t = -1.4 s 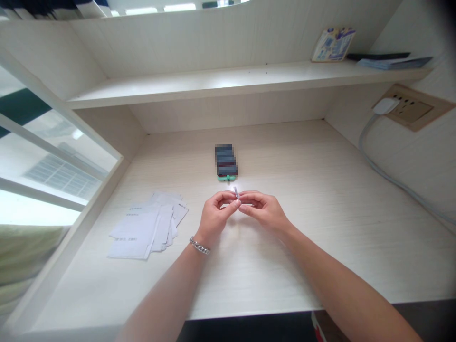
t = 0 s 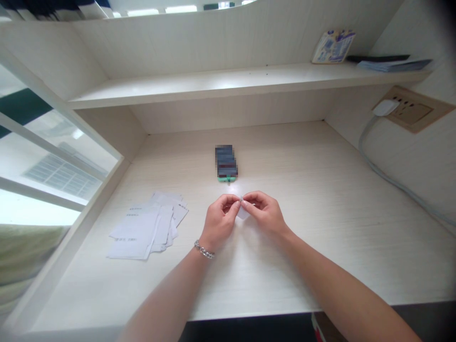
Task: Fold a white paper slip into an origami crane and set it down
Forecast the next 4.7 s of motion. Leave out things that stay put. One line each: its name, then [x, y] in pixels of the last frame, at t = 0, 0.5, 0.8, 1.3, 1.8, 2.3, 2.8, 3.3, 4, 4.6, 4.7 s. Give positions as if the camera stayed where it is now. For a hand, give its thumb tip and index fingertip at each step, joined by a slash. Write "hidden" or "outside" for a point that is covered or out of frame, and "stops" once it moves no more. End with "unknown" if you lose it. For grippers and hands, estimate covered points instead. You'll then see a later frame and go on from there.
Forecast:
left hand: [241, 204]/[242, 202] [242, 205]/[243, 204] [242, 205]/[242, 203] [243, 206]/[239, 198] [243, 207]/[240, 200] [244, 207]/[242, 201] [240, 205]/[234, 194] [240, 204]/[238, 204] stops
right hand: [243, 204]/[243, 201] [245, 204]/[244, 203] [245, 203]/[243, 202] [244, 205]/[242, 200] [244, 205]/[243, 204] [245, 203]/[244, 205] [240, 208]/[241, 210] [238, 210]/[240, 216] stops

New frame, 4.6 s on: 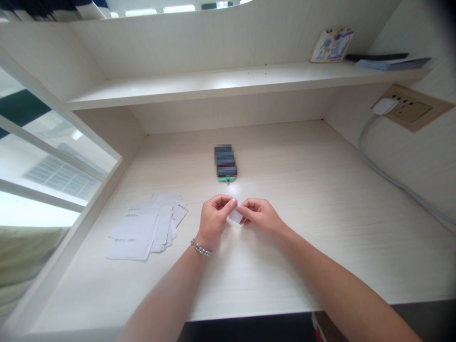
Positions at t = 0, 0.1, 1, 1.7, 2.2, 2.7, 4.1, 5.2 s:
folded white paper slip: [235, 213] [236, 213] [244, 208] [237, 197] [239, 198] [241, 202] [240, 205] [234, 202]
left hand: [237, 203]/[235, 203] [237, 201]/[236, 203] [247, 212]/[245, 212] [239, 203]/[231, 198] [239, 204]/[235, 200] [240, 207]/[240, 203] [240, 206]/[231, 200] [235, 201]/[225, 192]
right hand: [238, 209]/[239, 215] [238, 209]/[241, 215] [245, 201]/[245, 203] [243, 204]/[243, 197] [244, 204]/[246, 198] [244, 208]/[243, 203] [243, 204]/[248, 201] [236, 214]/[240, 203]

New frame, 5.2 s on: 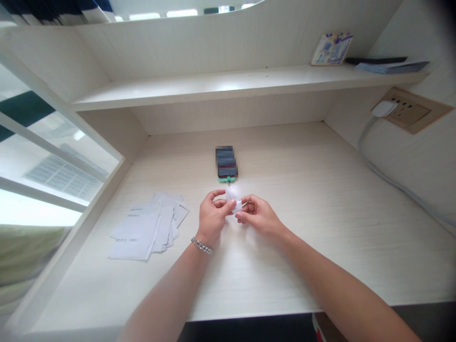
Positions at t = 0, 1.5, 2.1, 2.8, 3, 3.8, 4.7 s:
left hand: [236, 201]/[226, 193] [229, 196]/[222, 189] [242, 205]/[235, 197] [243, 206]/[237, 204] [241, 203]/[241, 203] [240, 207]/[235, 200] [240, 206]/[239, 203]
right hand: [237, 215]/[241, 204] [242, 203]/[238, 210] [244, 201]/[244, 206] [243, 205]/[239, 203] [242, 206]/[237, 202] [245, 201]/[243, 197] [244, 207]/[243, 203]

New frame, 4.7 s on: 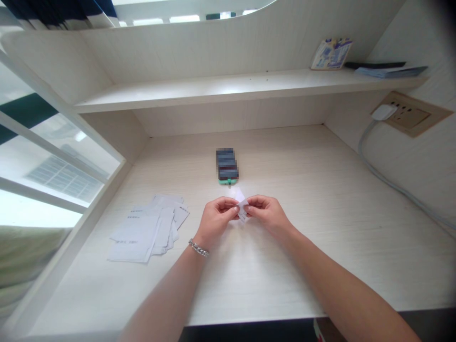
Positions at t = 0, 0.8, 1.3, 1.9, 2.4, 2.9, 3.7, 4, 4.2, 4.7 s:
left hand: [241, 209]/[240, 205] [241, 209]/[235, 206] [240, 206]/[230, 200] [238, 205]/[226, 195] [237, 204]/[230, 196] [238, 205]/[234, 200] [235, 203]/[232, 199] [234, 203]/[233, 201] [233, 203]/[232, 204] [234, 200]/[234, 197]
right hand: [245, 209]/[244, 206] [244, 210]/[250, 206] [244, 205]/[246, 197] [238, 213]/[239, 217] [238, 215]/[243, 222] [241, 211]/[243, 217] stops

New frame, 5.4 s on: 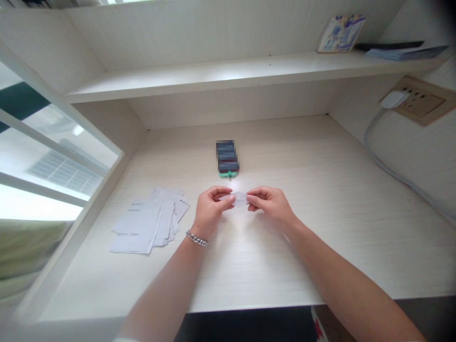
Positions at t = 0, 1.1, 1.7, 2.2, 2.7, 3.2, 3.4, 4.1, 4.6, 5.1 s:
folded white paper slip: [240, 199] [239, 198] [242, 200] [241, 199] [242, 200] [242, 201] [242, 202] [244, 208] stops
left hand: [237, 197]/[232, 192] [248, 205]/[239, 193] [242, 201]/[240, 195] [241, 200]/[240, 195] [241, 201]/[240, 196] [242, 204]/[242, 200] stops

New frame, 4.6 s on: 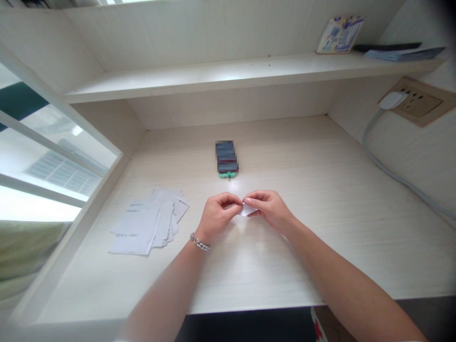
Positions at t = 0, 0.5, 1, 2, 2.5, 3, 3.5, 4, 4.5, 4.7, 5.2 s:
left hand: [241, 206]/[243, 205] [240, 206]/[243, 203] [243, 203]/[241, 199] [241, 203]/[237, 197] [241, 203]/[239, 197] [244, 207]/[240, 199] [241, 204]/[234, 196] [241, 205]/[236, 196] stops

